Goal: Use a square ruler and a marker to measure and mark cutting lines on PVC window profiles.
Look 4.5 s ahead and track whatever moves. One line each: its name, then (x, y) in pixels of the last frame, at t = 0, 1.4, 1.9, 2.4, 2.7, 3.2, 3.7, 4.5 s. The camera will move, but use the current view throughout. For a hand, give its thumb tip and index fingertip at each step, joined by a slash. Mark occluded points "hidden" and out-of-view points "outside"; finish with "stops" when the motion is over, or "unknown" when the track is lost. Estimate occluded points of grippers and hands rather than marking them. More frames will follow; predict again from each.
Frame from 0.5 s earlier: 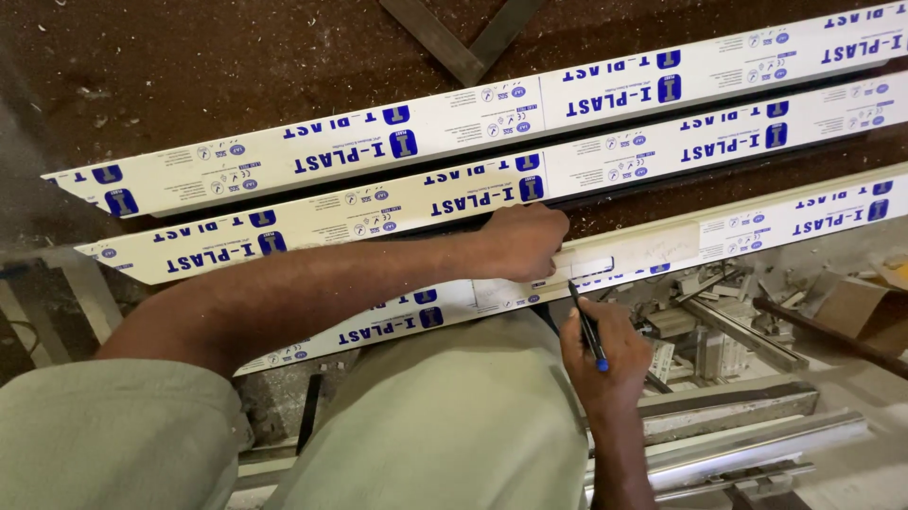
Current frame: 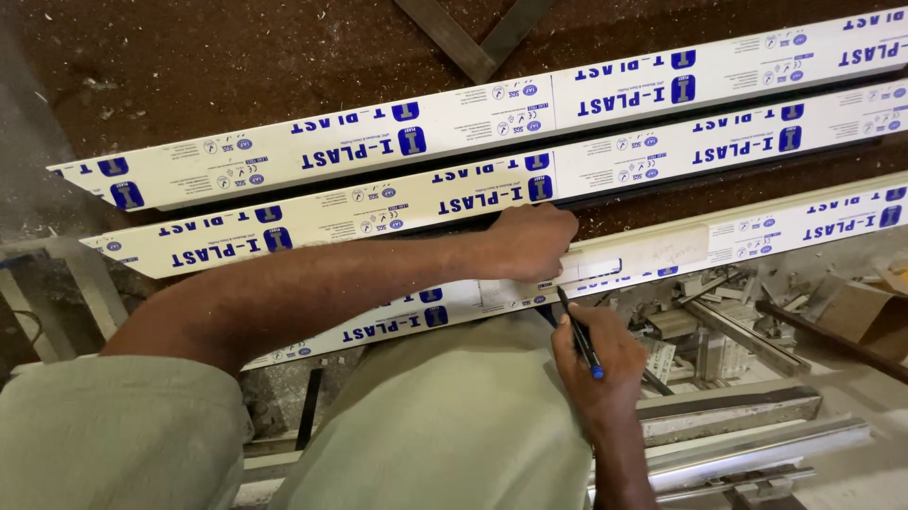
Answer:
black pen with blue end: (580, 334) (604, 323) (603, 322) (599, 324) (597, 324) (598, 322) (595, 320) (587, 321)
right hand: (566, 319)/(574, 310) (596, 310)/(600, 302) (596, 311)/(600, 300) (591, 316)/(594, 303) (587, 317)/(591, 304) (591, 319)/(592, 304) (590, 318)/(590, 303) (582, 318)/(584, 304)

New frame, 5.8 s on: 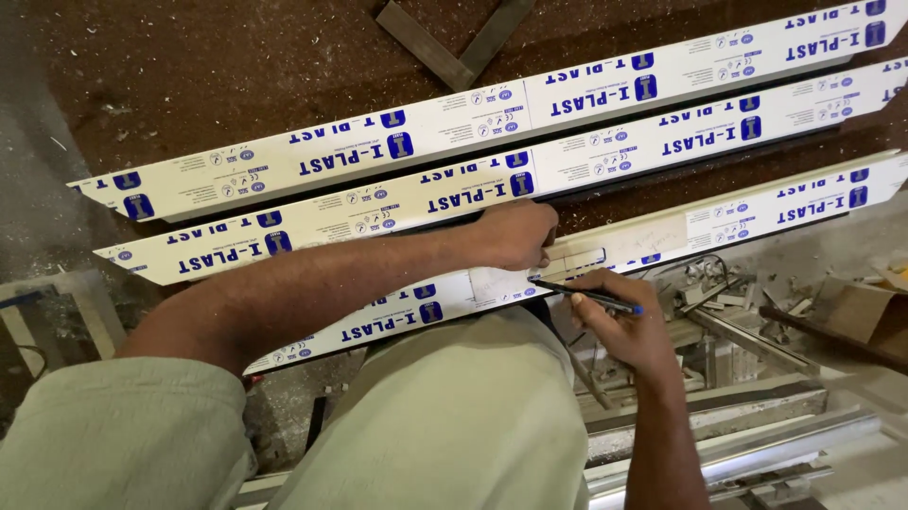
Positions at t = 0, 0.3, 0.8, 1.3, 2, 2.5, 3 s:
black pen with blue end: (586, 295) (619, 312) (604, 281) (605, 283) (568, 321) (566, 317) (592, 319)
left hand: (543, 267)/(542, 247) (542, 265)/(542, 243) (542, 263)/(540, 240) (523, 271)/(526, 247) (518, 271)/(519, 251) stops
right hand: (576, 299)/(571, 292) (606, 310)/(603, 304) (589, 281)/(588, 253) (592, 284)/(591, 253) (560, 315)/(564, 302) (561, 312)/(563, 296) (587, 315)/(594, 301)

